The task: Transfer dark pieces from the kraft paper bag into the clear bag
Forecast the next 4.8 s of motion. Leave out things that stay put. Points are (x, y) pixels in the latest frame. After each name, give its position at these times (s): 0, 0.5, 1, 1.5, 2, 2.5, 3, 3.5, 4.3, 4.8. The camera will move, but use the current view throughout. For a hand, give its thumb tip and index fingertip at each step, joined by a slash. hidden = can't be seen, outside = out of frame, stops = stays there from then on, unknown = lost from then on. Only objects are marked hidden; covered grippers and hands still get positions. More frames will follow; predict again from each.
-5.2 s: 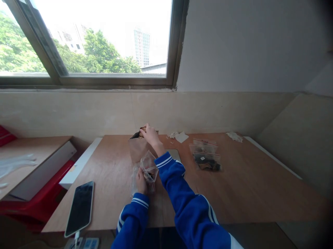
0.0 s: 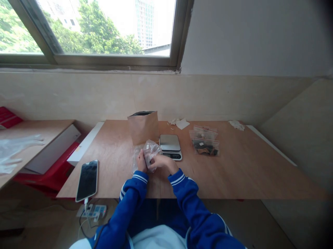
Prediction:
clear zip bag: (151, 154) (150, 154) (151, 153) (148, 153) (148, 154) (147, 155) (148, 153) (162, 156) (144, 163) (146, 164)
small handful of dark pieces: hidden hidden hidden (155, 142) (142, 112) (142, 113) hidden hidden hidden hidden
left hand: (142, 150)/(147, 152) (141, 150)/(146, 149) (142, 150)/(146, 151) (140, 149)/(146, 149) (142, 150)/(146, 150) (142, 149)/(147, 150) (143, 149)/(148, 150) (152, 151)/(156, 151) (138, 145)/(134, 146) (151, 159)/(148, 152)

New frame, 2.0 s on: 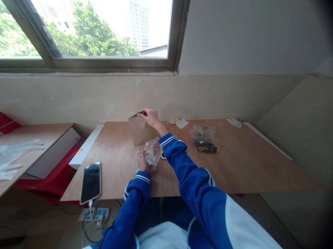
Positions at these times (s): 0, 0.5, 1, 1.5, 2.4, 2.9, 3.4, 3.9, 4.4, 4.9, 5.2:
clear zip bag: (151, 154) (150, 155) (153, 152) (166, 154) (148, 163) (150, 165) (142, 164) stops
clear zip bag of dark pieces: (205, 145) (205, 145) (205, 145) (205, 145) (205, 145) (206, 144) (192, 152) (169, 165) (152, 161) (154, 158) (162, 161)
left hand: (144, 150)/(148, 151) (144, 150)/(149, 150) (145, 150)/(150, 150) (154, 151)/(158, 151) (139, 146)/(136, 147) (153, 159)/(150, 152) (148, 160)/(150, 155) (163, 163)/(163, 161) (154, 158)/(155, 162) (158, 160)/(159, 164) (158, 162)/(158, 169)
right hand: (138, 114)/(139, 114) (139, 114)/(142, 116) (157, 140)/(160, 135) (172, 143)/(169, 144) (192, 152)/(196, 148) (198, 149)/(199, 147) unknown

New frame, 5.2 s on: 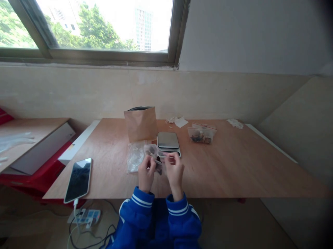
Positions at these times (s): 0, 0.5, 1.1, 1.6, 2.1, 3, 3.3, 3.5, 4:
clear zip bag of dark pieces: (156, 158) (153, 144) (145, 147) (144, 146) (143, 147) (140, 149) stops
handful of dark pieces: hidden hidden hidden hidden hidden (144, 143) (146, 107) (140, 108) (138, 105)
left hand: (153, 158)/(152, 166) (142, 142)/(151, 142) (141, 145)/(146, 143) (139, 144)/(144, 140) unknown
right hand: (169, 154)/(168, 157) (164, 141)/(164, 142) (145, 152)/(143, 145) (140, 144)/(142, 139) (139, 145)/(140, 139) (142, 142)/(138, 142) (143, 106)/(141, 104) (137, 105)/(135, 106) (134, 102)/(133, 103)

